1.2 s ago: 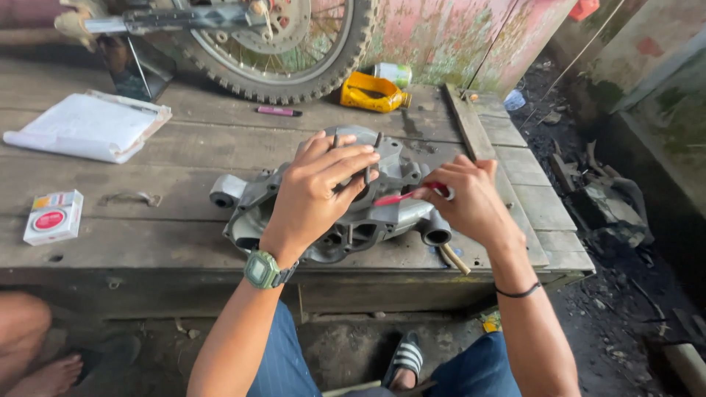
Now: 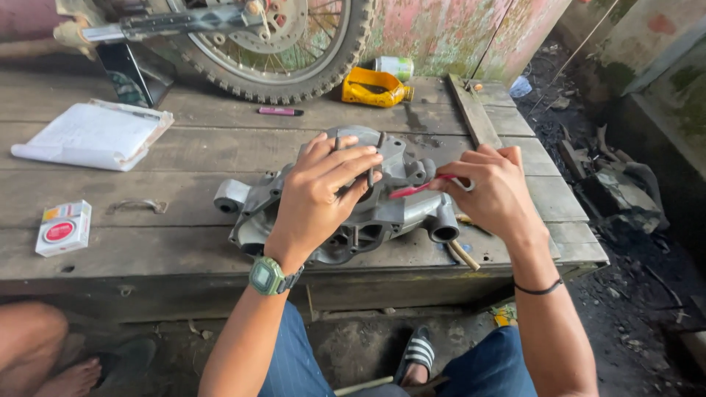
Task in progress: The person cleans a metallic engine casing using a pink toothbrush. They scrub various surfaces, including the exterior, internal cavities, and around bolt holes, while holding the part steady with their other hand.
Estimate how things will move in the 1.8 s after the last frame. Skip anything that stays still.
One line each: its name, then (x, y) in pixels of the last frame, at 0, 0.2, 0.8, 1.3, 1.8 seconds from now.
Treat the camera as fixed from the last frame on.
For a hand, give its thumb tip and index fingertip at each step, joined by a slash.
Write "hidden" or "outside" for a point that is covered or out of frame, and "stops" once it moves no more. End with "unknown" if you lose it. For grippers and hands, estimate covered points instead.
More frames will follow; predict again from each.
pink toothbrush: (425, 187) (423, 192) (422, 202) (417, 202) (412, 210)
right hand: (426, 189)/(432, 181) (428, 191)/(432, 190) (432, 198)/(435, 200) (429, 205)/(436, 206) (424, 215)/(430, 215)

